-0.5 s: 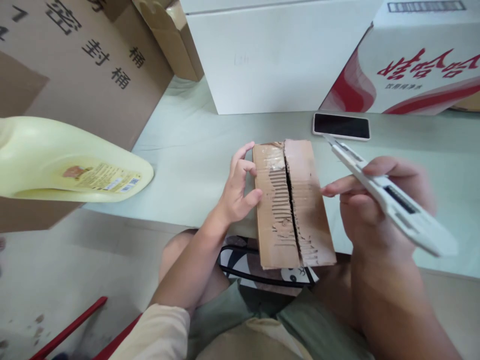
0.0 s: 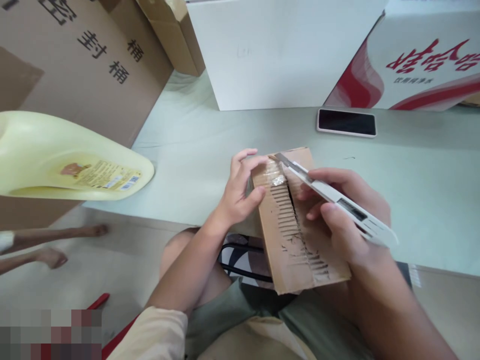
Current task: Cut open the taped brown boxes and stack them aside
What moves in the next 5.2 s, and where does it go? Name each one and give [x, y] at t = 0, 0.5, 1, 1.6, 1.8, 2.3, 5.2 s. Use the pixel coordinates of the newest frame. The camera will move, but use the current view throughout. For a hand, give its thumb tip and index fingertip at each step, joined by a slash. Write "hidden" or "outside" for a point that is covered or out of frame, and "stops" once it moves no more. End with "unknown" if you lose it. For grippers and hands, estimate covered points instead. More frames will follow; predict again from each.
small brown cardboard box with torn seam: [299, 222] [299, 221] [299, 221] [298, 221] [297, 220] [297, 221] [273, 183]
white utility knife: [337, 200] [339, 213] [327, 213] [324, 214] [328, 215] [322, 216] hidden
left hand: [267, 193]/[268, 164] [263, 190]/[269, 166] [262, 192]/[270, 169] [263, 192]/[270, 169] [263, 191]/[269, 169] [263, 192]/[270, 170] [261, 218]/[269, 206]
right hand: [316, 203]/[309, 179] [309, 195]/[310, 190] [300, 200]/[303, 196] [298, 203]/[302, 199] [299, 204]/[305, 200] [299, 205]/[301, 200] unknown

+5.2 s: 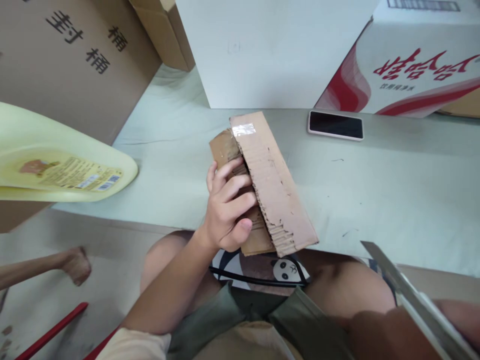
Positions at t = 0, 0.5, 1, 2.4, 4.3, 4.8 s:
small brown cardboard box with torn seam: [263, 185] [261, 170] [261, 155] [278, 151] [267, 198] [270, 212]

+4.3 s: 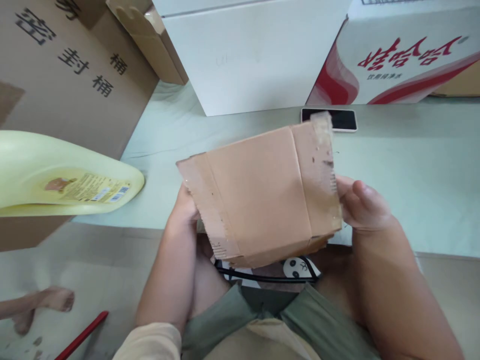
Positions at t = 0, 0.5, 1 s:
small brown cardboard box with torn seam: [263, 195] [267, 208] [273, 205]
right hand: [355, 183]/[311, 191] [324, 182]/[314, 172] [318, 164]/[334, 150]

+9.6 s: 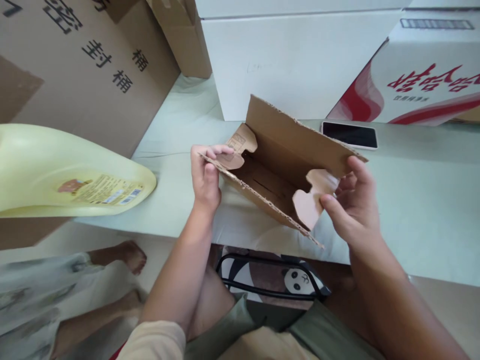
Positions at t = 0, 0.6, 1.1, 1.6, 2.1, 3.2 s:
brown cardboard box with shiny tape: [277, 172] [273, 177] [276, 176] [273, 180] [279, 179] [264, 140]
left hand: [206, 165]/[212, 161] [234, 157]/[234, 138] [225, 156]/[232, 136] [229, 160]/[227, 138] [232, 154]/[244, 145] unknown

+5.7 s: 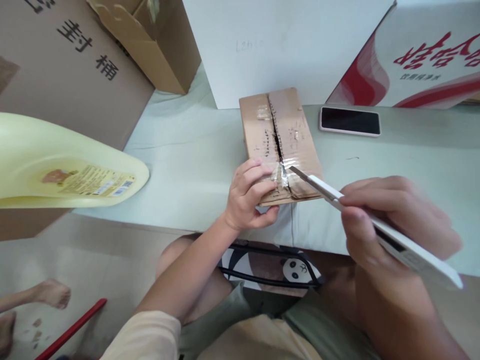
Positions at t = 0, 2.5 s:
white utility knife: [375, 227] [447, 198]
left hand: [277, 209]/[277, 186] [270, 209]/[258, 180]
right hand: [337, 207]/[342, 213] [424, 182]/[413, 164]

